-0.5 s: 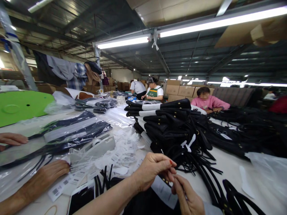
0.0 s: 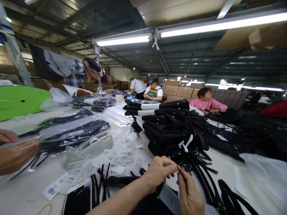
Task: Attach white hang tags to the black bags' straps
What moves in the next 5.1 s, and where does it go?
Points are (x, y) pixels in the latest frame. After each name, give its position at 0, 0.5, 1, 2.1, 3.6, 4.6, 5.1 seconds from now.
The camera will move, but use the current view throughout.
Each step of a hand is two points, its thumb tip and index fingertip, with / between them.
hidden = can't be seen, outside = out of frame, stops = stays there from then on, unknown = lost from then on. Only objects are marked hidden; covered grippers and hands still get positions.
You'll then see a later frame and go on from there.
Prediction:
white barcode hang tag: (170, 199) hidden hidden (170, 206) (164, 204) (159, 199) (161, 202)
black bag with gold buckle and straps: (150, 205) (154, 209) (153, 210) (144, 205) (139, 208) outside outside
left hand: (180, 166)/(182, 172) (158, 205)/(157, 184) (156, 198)/(162, 185) (134, 175)/(140, 179) (134, 188)/(142, 188) (154, 191)/(161, 193) (158, 196)/(165, 194)
right hand: (181, 178)/(179, 169) (175, 185)/(174, 189) (169, 188)/(168, 193) (181, 193)/(172, 180) (165, 209)/(159, 194) (165, 198)/(163, 200) (163, 193)/(164, 199)

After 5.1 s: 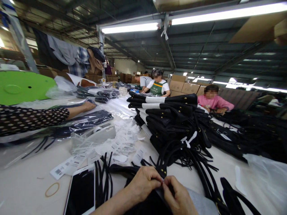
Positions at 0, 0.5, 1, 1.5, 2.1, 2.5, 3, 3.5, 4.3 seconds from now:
white barcode hang tag: (161, 192) (163, 193) (163, 186) (163, 183) (163, 184) hidden hidden hidden hidden
left hand: (159, 186)/(166, 185) (160, 183)/(163, 184) (156, 180)/(160, 184) (157, 184)/(161, 190) (157, 184)/(161, 191) (160, 184)/(164, 187) (160, 183)/(163, 186) (158, 185)/(162, 190) (158, 186)/(162, 192)
right hand: (164, 184)/(165, 189) (163, 182)/(161, 184) (166, 177)/(165, 178) (162, 182)/(161, 185) (163, 182)/(162, 186) (163, 179)/(164, 184) (164, 180)/(162, 182) (164, 179)/(164, 182) (163, 182)/(162, 186)

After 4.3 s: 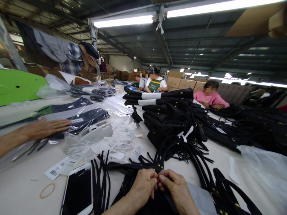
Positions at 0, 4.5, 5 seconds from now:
right hand: (159, 176)/(158, 180) outside outside

